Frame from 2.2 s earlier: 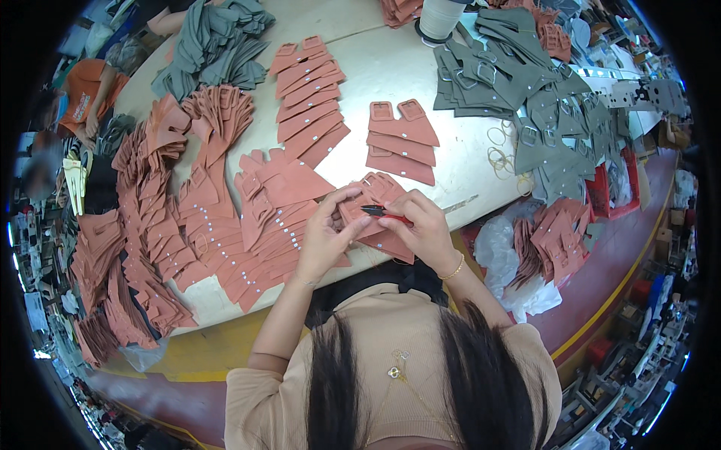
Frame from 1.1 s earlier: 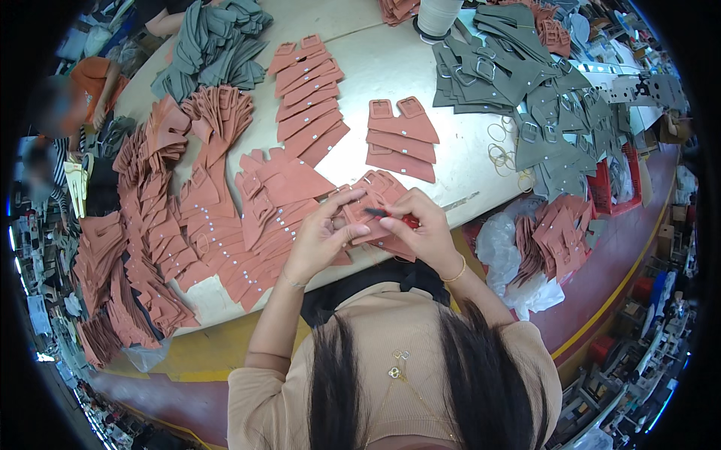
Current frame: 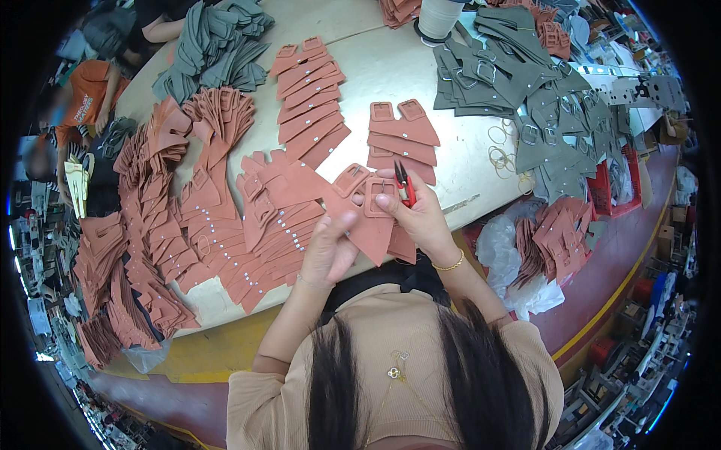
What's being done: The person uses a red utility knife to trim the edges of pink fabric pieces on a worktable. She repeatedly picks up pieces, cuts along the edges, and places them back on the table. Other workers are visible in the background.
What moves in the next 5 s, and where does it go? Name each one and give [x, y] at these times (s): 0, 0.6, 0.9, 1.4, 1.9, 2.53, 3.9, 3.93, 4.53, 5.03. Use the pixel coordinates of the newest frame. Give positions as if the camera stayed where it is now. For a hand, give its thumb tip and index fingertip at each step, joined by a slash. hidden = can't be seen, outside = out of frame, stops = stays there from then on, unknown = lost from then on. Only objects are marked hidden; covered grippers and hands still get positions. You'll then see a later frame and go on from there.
red thread snips: [404, 184] [391, 203] [391, 203] [400, 201] [404, 285] [418, 187] [407, 201] [406, 201] [406, 198] [430, 187]
pink buckled fabric piece: [364, 211] [347, 204] [346, 205] [349, 206] [346, 202] [367, 218] [350, 186] [349, 186] [352, 193] [357, 163]
left hand: [345, 206]/[350, 187] [356, 206]/[347, 190] [358, 208]/[350, 192] [360, 207]/[353, 191] [353, 201]/[348, 187] [323, 222]/[362, 186] [301, 183]/[341, 166] [297, 182]/[339, 166] [297, 187]/[343, 167] [305, 161]/[349, 144]
right hand: [379, 196]/[381, 175] [386, 213]/[397, 197] [386, 213]/[397, 199] [387, 209]/[397, 194] [381, 283]/[376, 269] [391, 204]/[404, 197] [398, 209]/[409, 190] [398, 211]/[409, 191] [397, 208]/[406, 191] [419, 190]/[429, 177]

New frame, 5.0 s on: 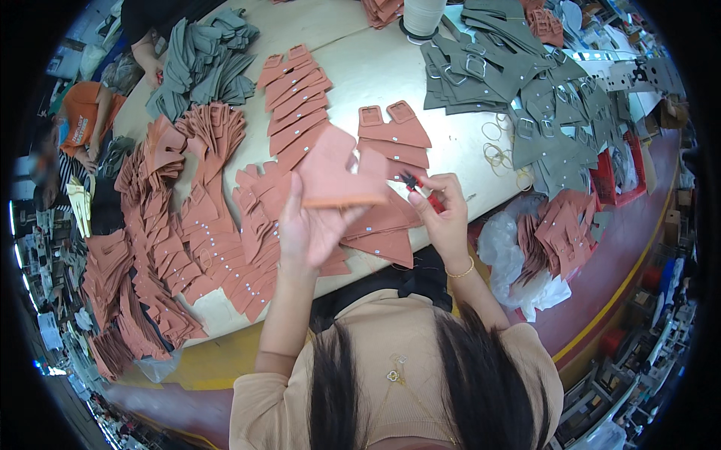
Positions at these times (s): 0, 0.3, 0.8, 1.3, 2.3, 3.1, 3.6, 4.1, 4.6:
red thread snips: [421, 191] [449, 187] [421, 193] [377, 219] [372, 222] [367, 223] [401, 188] [393, 188] [377, 208]
pink buckled fabric piece: [342, 174] [386, 104] [389, 115] stops
pink buckled fabric piece: [385, 215] [385, 215] [377, 206] [349, 216] [346, 218] [338, 206] [321, 237] [307, 217] [305, 218]
left hand: [292, 175]/[335, 154] [416, 111]/[391, 85] [347, 216]/[329, 193] [352, 226]/[342, 200] [353, 233]/[347, 207] [339, 217]/[339, 202] [308, 204]/[306, 185] [341, 213]/[337, 194] [337, 213]/[328, 196]
right hand: [410, 196]/[420, 182] [438, 192]/[447, 181] [415, 198]/[423, 188] [377, 228]/[381, 213] [373, 231]/[376, 217] [340, 232]/[357, 231] [379, 192]/[388, 173] [374, 194]/[384, 171] [377, 217]/[382, 202]

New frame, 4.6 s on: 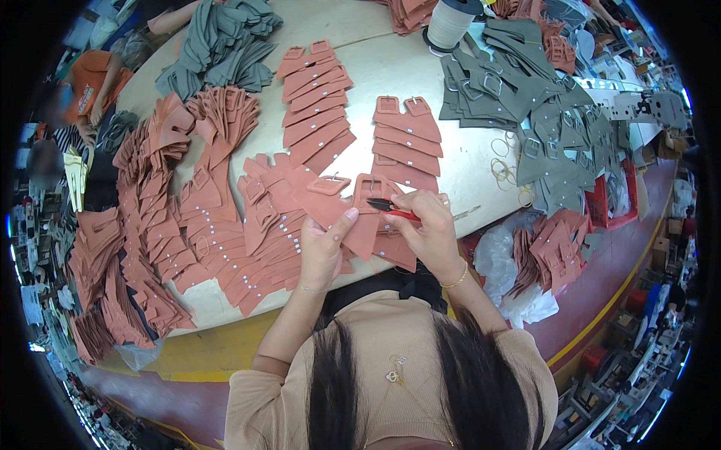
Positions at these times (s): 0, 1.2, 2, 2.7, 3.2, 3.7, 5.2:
red thread snips: [392, 209] [422, 215] [418, 179] [389, 200] [389, 198] [390, 193] [447, 189]
pink buckled fabric piece: [346, 209] [353, 209] [348, 207] [358, 203] [359, 202] [362, 201] [354, 101]
left hand: [352, 211]/[344, 193] [350, 203]/[333, 176] [343, 206]/[345, 189] [357, 212]/[358, 187] [360, 212]/[360, 187] [342, 205]/[353, 186] [342, 101]/[347, 90]
right hand: [390, 219]/[397, 204] [395, 232]/[389, 222] [403, 186]/[413, 171] [375, 213]/[394, 191] [377, 210]/[396, 191] [377, 204]/[391, 186] [438, 194]/[445, 183]

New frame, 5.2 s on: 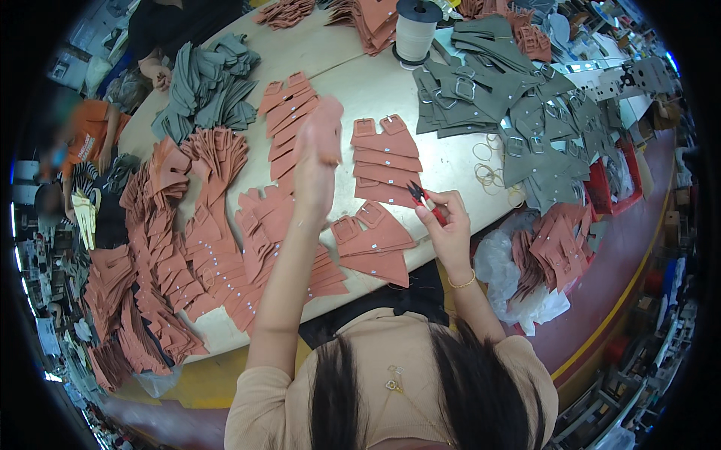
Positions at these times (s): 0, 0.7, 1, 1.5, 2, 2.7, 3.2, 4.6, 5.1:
red thread snips: [427, 202] [419, 209] [379, 237] [366, 244] [367, 248] [369, 250] [401, 215] [368, 233] [366, 234]
pink buckled fabric piece: [327, 130] [385, 124] stops
pink buckled fabric piece: [373, 231] [375, 229] [364, 231] [339, 248] [334, 254] [332, 239] [325, 258] [300, 249] [301, 249]
left hand: [313, 132]/[321, 120] [353, 244]/[337, 216] [355, 246]/[344, 219] [341, 253]/[336, 228] [343, 258]/[340, 235] [333, 246]/[332, 231] [309, 249]/[299, 223] [325, 240]/[299, 209] [327, 240]/[299, 209]
right hand: [418, 208]/[424, 196] [410, 215]/[415, 204] [380, 247]/[381, 229] [371, 253]/[370, 234] [371, 257]/[369, 237] [347, 258]/[359, 251] [378, 218]/[374, 199] [371, 243]/[378, 224] [364, 246]/[375, 229]

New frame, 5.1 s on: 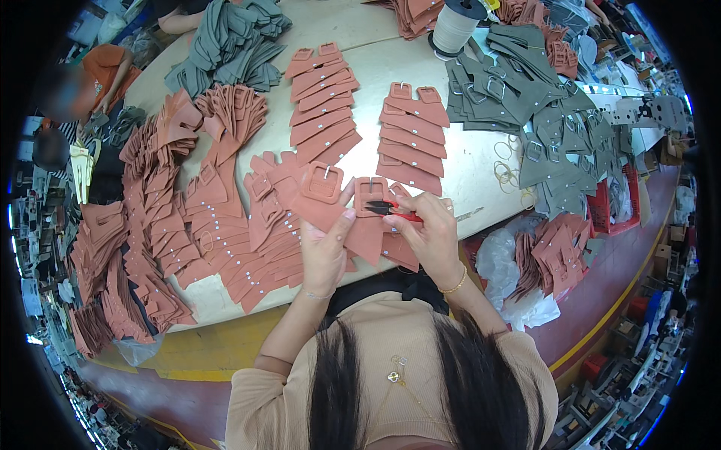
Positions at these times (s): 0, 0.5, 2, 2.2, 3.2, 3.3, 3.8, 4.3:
red thread snips: [391, 210] [392, 209] [423, 245] [410, 220] [392, 200] [392, 201] [420, 196] [402, 210]
pink buckled fabric piece: [344, 211] [346, 212] [341, 205] [363, 214] [358, 210] [359, 209] [357, 204] [356, 199]
left hand: [352, 212]/[324, 176] [356, 214]/[328, 176] [347, 203]/[313, 171] [356, 211]/[330, 176] [354, 209]/[347, 180] [356, 210]/[349, 180] [317, 190]/[343, 175] [303, 188]/[345, 170]
right hand: [388, 223]/[401, 207] [391, 219]/[405, 203] [391, 249]/[386, 248] [408, 221]/[396, 195] [386, 209]/[403, 194] [386, 209]/[402, 195] [411, 204]/[418, 192] [396, 219]/[406, 204]

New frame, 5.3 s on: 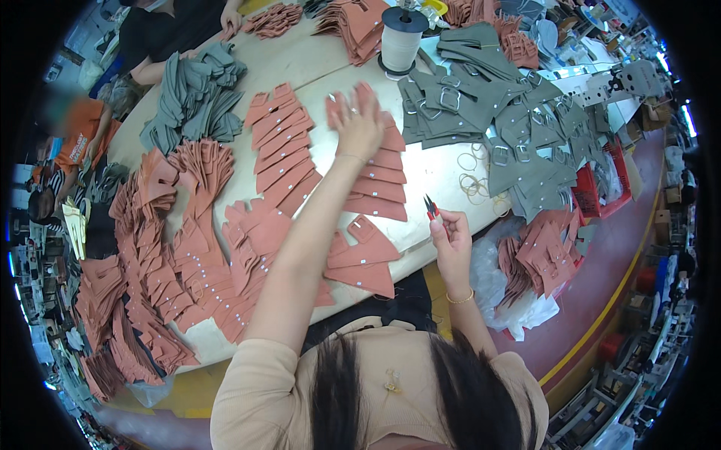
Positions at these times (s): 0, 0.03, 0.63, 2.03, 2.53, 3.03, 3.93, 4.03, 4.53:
red thread snips: [434, 213] [435, 212] [384, 228] [361, 255] [369, 257] [390, 225] [351, 240] stops
pink buckled fabric piece: [364, 245] [364, 245] [357, 245] [330, 262] [325, 252] [308, 271] [295, 251] stops
left hand: [385, 109]/[365, 83] [391, 118]/[372, 92] [342, 265]/[327, 229] [337, 265]/[332, 243] [326, 259]/[326, 244] [297, 251]/[297, 236] [319, 248]/[316, 232] [320, 250]/[318, 234] [320, 250]/[322, 240]
right hand: [433, 219]/[437, 212] [435, 220]/[439, 213] [380, 234]/[386, 224] [358, 264]/[368, 250] [344, 265]/[354, 255] [369, 229]/[366, 233] [350, 252]/[361, 232] stops

